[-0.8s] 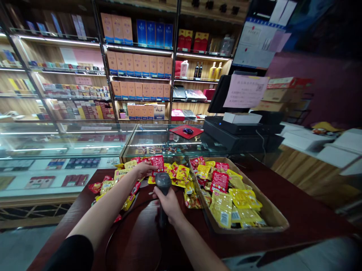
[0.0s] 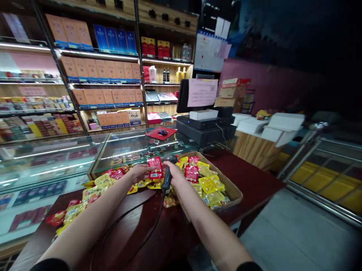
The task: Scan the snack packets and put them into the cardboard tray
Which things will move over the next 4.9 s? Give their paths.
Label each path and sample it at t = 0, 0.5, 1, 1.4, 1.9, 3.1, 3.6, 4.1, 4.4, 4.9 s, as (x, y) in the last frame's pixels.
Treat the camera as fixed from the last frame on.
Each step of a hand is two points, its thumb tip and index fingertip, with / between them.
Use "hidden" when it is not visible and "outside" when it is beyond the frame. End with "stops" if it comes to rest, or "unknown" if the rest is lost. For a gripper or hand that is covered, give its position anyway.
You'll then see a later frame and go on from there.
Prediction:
black barcode scanner: (167, 176) (204, 169) (148, 182) (124, 198) (153, 189) (156, 181) (155, 187) (145, 204) stops
red snack packet: (155, 168) (178, 163) (187, 172) stops
bunch of yellow and red snack packets: (75, 212) (75, 212) (75, 212) (79, 228) (134, 206) (135, 213) stops
left hand: (158, 168)/(156, 168) (185, 164)/(180, 163) (118, 182)/(116, 178) (90, 208)/(84, 204) (141, 192)/(136, 184) (140, 186)/(139, 168) (142, 175)/(138, 176) stops
right hand: (164, 163)/(165, 164) (200, 159)/(200, 160) (140, 181)/(142, 179) (117, 198)/(119, 197) (146, 189)/(148, 189) (152, 183)/(150, 178) (147, 188)/(149, 185) (135, 204)/(139, 206) stops

